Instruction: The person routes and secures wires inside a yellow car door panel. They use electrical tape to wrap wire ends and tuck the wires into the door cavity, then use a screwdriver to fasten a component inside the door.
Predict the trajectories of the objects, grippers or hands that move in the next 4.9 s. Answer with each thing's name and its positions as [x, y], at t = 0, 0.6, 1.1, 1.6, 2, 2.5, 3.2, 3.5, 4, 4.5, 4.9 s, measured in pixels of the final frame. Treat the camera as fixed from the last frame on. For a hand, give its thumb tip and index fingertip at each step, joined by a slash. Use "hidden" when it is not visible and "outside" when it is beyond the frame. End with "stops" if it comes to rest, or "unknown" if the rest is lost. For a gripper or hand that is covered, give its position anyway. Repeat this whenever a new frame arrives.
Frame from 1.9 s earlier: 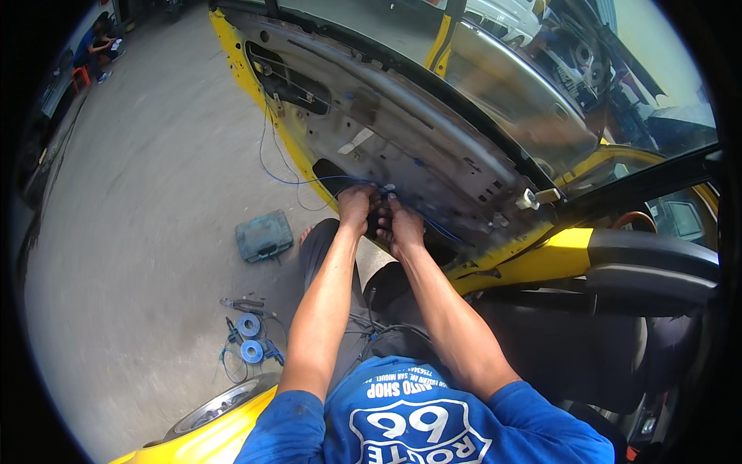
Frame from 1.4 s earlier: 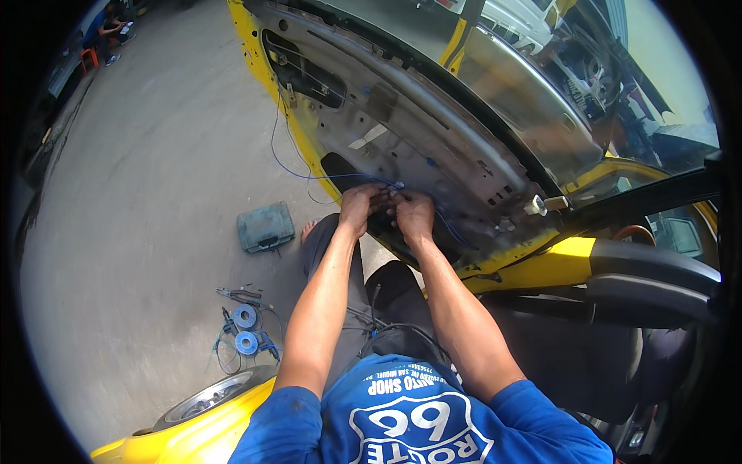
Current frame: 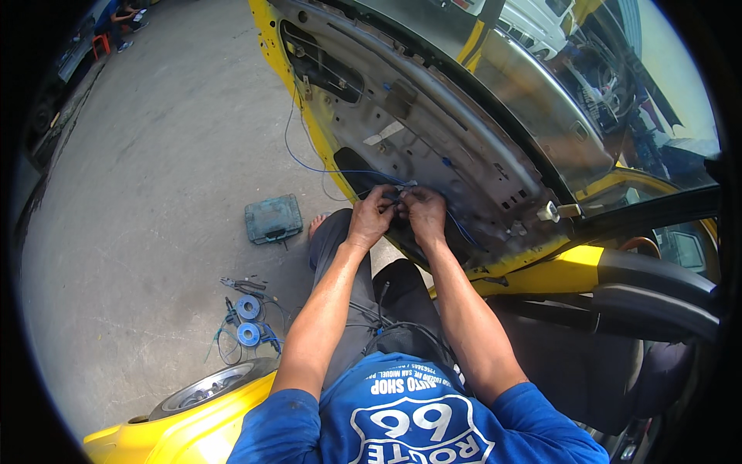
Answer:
thin blue wire: [325, 171] [324, 172] [326, 171] [326, 171] [333, 169] [332, 170] [328, 171] [330, 169] [327, 173] [314, 158] [308, 151]
left hand: [396, 206]/[392, 190] [395, 204]/[394, 186] [395, 207]/[392, 191] [392, 202]/[387, 187] [393, 203]/[394, 191] [395, 199]/[397, 195] [396, 196]/[391, 185] [403, 196]/[397, 186] [372, 195]/[384, 203] [374, 173]/[379, 171] [374, 161]/[379, 159]
right hand: [403, 192]/[401, 195] [402, 195]/[402, 197] [400, 198]/[397, 198] [401, 202]/[400, 196] [400, 217]/[398, 216] [393, 208]/[389, 210] [385, 224]/[381, 227] [395, 209]/[394, 205] [396, 209]/[391, 207] [399, 207]/[391, 206] [391, 206]/[383, 204]

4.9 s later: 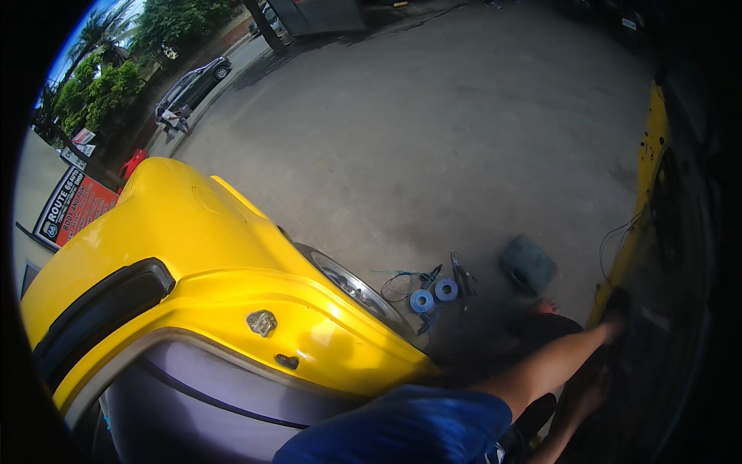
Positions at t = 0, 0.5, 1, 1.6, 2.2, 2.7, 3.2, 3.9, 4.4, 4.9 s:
thin blue wire: [602, 258] [613, 275] [609, 272] [608, 271] [612, 267] [614, 266] [616, 267] [616, 292] stops
left hand: [623, 316]/[625, 318] [618, 311]/[622, 313] [616, 307]/[619, 311] [616, 305]/[619, 307] [626, 297]/[626, 301] [626, 295]/[626, 300] [624, 295]/[624, 297] [620, 305]/[611, 310] [617, 342]/[614, 339] [596, 358]/[597, 358]
right hand: [603, 363]/[600, 355] [586, 371]/[585, 367] [582, 374]/[580, 371] [579, 371]/[577, 364] [588, 364]/[586, 356] [573, 378]/[574, 372] [582, 369]/[582, 362] outside outside outside

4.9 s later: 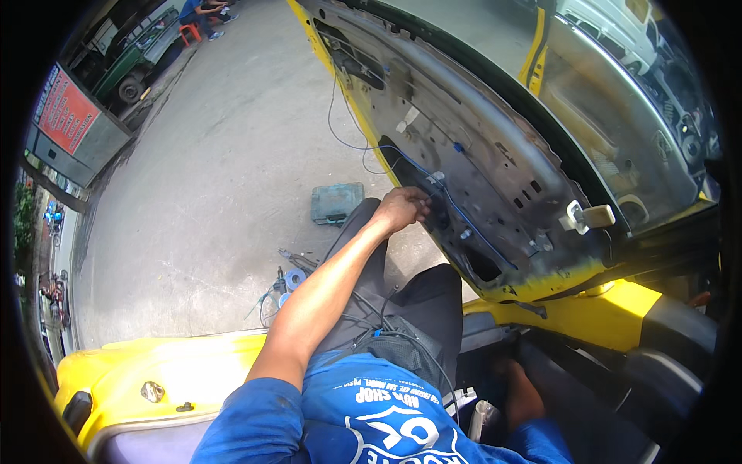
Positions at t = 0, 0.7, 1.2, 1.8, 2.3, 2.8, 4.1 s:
small dark cutting pliers: hidden hidden [516, 338] [447, 217] [450, 201] [450, 198] [451, 207]
left hand: [423, 203]/[427, 202] [428, 199]/[432, 197] [436, 197]/[442, 191] [435, 199]/[438, 197] [439, 192]/[440, 189] [439, 194]/[442, 193] [416, 193]/[420, 191]
right hand: [482, 366]/[489, 367] [486, 357]/[490, 355] [515, 345]/[516, 349] [447, 229]/[442, 230] [449, 210]/[448, 215] [446, 207]/[458, 213] [454, 223]/[469, 231]

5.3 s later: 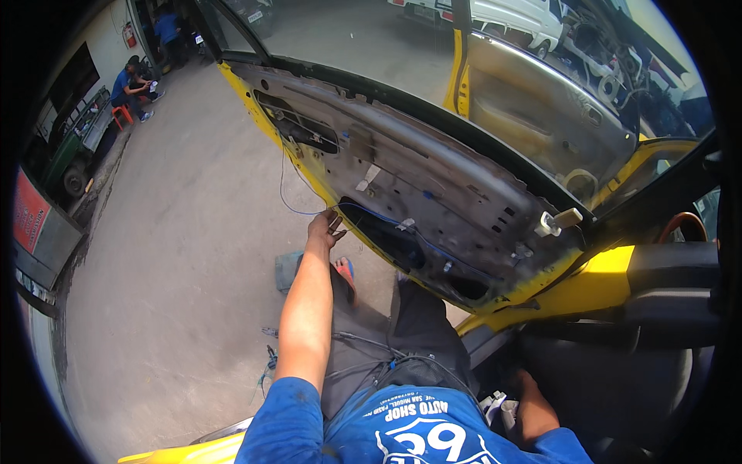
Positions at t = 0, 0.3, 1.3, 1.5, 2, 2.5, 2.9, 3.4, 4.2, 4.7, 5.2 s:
thin blue wire: [311, 213] [312, 217] [301, 248] [299, 247] [317, 253] [305, 255] [306, 252] [321, 256] [321, 249] [325, 238] [325, 238]
black electrical tape roll with green core: hidden hidden hidden hidden hidden hidden hidden hidden hidden [412, 309] [376, 311]
left hand: [327, 203]/[328, 209] [303, 214]/[308, 214] [282, 221]/[283, 214] [281, 222]/[285, 217] [284, 227]/[290, 226] [271, 234]/[273, 230] [279, 241]/[282, 237] [299, 240]/[300, 237] [314, 237]/[297, 231] [374, 289]/[382, 279] [365, 307]/[380, 294]
right hand: [498, 379]/[502, 381] [495, 375]/[499, 377] [410, 295]/[408, 278] [334, 257]/[333, 220] [482, 340]/[468, 328] [520, 402]/[520, 409] [532, 407]/[533, 419] [518, 348]/[523, 350] [523, 379]/[522, 378] [426, 322]/[423, 293] [399, 320]/[390, 294]

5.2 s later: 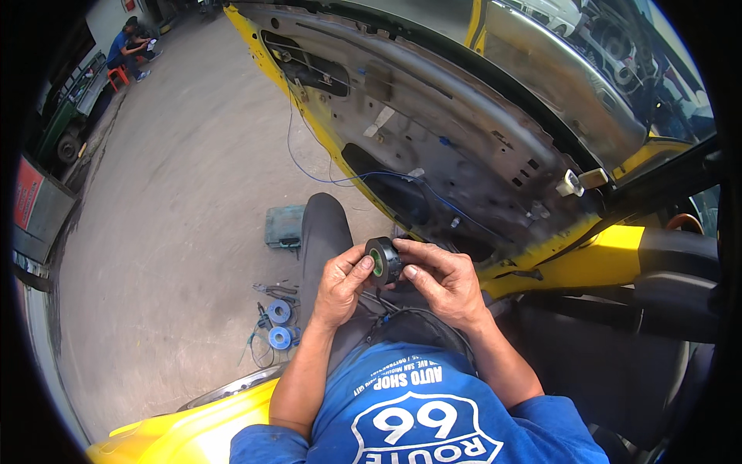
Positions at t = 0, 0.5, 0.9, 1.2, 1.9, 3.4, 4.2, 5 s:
black electrical tape roll with green core: [381, 262] [375, 265] [382, 268] [389, 273] [356, 277] [352, 268] [359, 269] [363, 274]
left hand: [369, 258]/[385, 244] [366, 262]/[377, 255] [386, 278]/[378, 249] [404, 292]/[390, 253] [381, 288]/[370, 259] [368, 297]/[352, 247] [379, 297]/[359, 246] [393, 296]/[375, 248]
right hand: [407, 273]/[399, 243] [406, 266]/[404, 257] [409, 266]/[414, 260] [411, 264]/[415, 261] [460, 228]/[453, 236] [407, 244]/[415, 241] [398, 260]/[404, 255] [387, 271]/[392, 265]

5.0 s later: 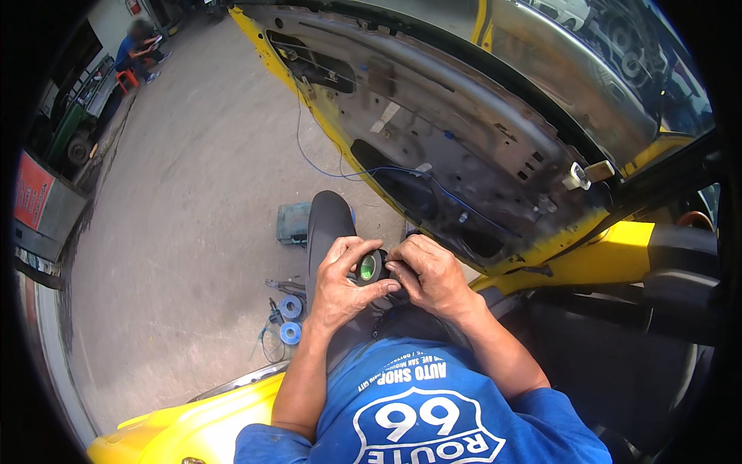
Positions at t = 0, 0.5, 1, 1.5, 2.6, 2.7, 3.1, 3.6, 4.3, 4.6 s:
thin blue wire: [339, 176] [339, 176] [339, 176] [339, 176] [339, 176] [339, 176] [337, 175] [316, 172] stops
black electrical tape roll with green core: [370, 268] [379, 267] [395, 256] [406, 257] [403, 257] [407, 250] [417, 211] [330, 122] [319, 115] [324, 119]
left hand: [400, 291]/[382, 243] [396, 278]/[379, 254] [407, 262]/[400, 237] [401, 253]/[398, 244] [352, 202]/[350, 198] [342, 192]/[342, 188] [305, 109]/[302, 109] [292, 116]/[296, 110] [286, 114]/[285, 106] [289, 114]/[292, 113]
right hand: [393, 266]/[398, 259] [415, 248]/[422, 248] [414, 250]/[415, 241] [416, 248]/[415, 238] [397, 226]/[392, 233] [399, 222]/[394, 229] [401, 187]/[399, 195] [307, 105]/[310, 113] [296, 106]/[302, 112] [300, 111]/[306, 116]

